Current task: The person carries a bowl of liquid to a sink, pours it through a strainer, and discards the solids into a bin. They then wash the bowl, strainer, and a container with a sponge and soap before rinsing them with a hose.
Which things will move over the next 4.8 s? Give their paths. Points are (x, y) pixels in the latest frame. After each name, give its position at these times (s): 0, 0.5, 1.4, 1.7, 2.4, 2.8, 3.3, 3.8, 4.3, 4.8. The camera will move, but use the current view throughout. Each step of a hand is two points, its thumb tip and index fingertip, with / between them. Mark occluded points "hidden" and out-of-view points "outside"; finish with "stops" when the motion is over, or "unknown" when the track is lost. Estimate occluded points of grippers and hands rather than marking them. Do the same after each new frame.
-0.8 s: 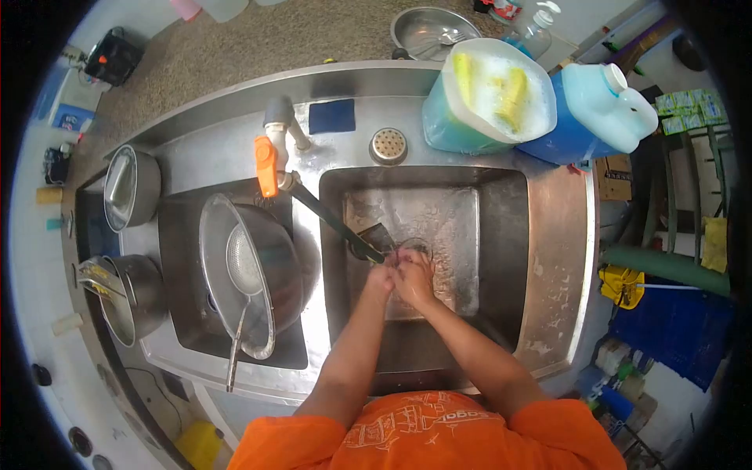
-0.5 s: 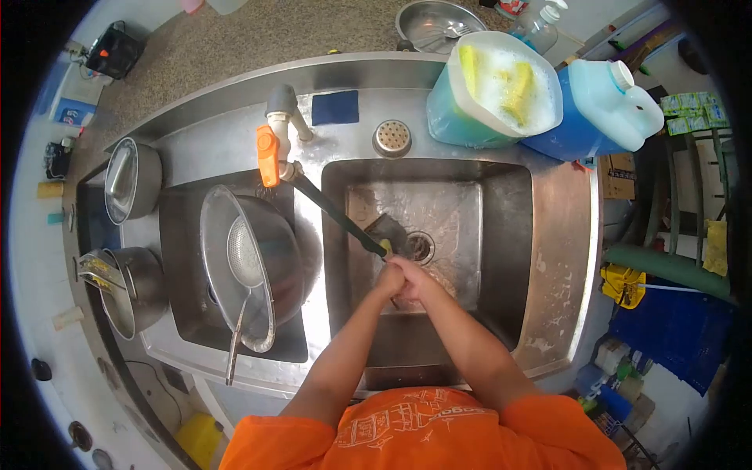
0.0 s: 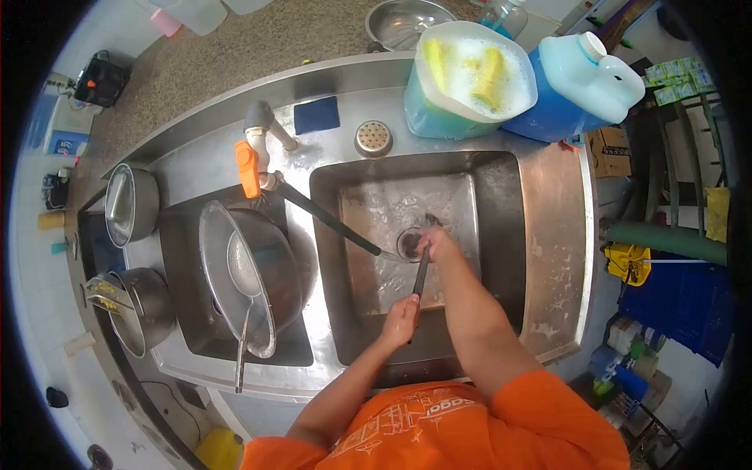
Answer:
yellow and dark gray scouring cloth: (422, 270) (433, 296) (568, 111) (490, 59) (482, 88) (643, 345) (451, 294) (404, 270) (398, 271) (433, 289)
left hand: (414, 296)/(414, 315) (404, 350)/(391, 361) (421, 302)/(410, 278) (412, 317)/(407, 300) (416, 314)/(415, 302) (499, 210)/(523, 182) (445, 252)/(457, 251) (399, 256)/(404, 255) (400, 282)/(404, 292) (408, 336)/(401, 346)
right hand: (421, 229)/(426, 232) (470, 223)/(464, 229) (598, 86)/(575, 67) (475, 102)/(476, 96) (480, 81)/(481, 74) (637, 375)/(636, 318) (457, 281)/(460, 280) (400, 283)/(404, 276) (397, 244)/(400, 249) (462, 224)/(463, 227)

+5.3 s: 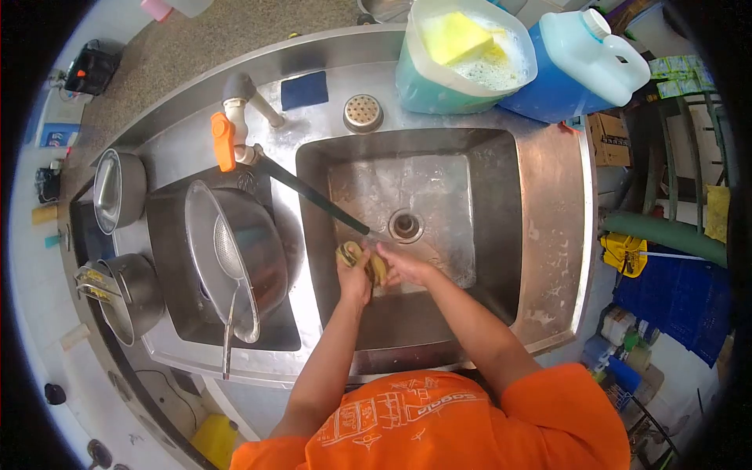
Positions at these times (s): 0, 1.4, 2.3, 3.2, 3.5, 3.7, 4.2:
yellow and dark gray scouring cloth: (364, 262) (383, 207) (426, 247) (379, 256) (382, 251) (369, 253) (390, 242)
left hand: (367, 252)/(358, 244) (382, 210)/(393, 205) (402, 299)/(398, 317) (380, 244)/(371, 235) (357, 225)/(345, 224) (351, 239)/(346, 233) (361, 236)/(344, 221)
right hand: (379, 243)/(374, 264) (390, 241)/(397, 239) (436, 197)/(438, 201) (384, 234)/(368, 247) (387, 240)/(391, 239) (396, 233)/(397, 228) (399, 239)/(400, 234)

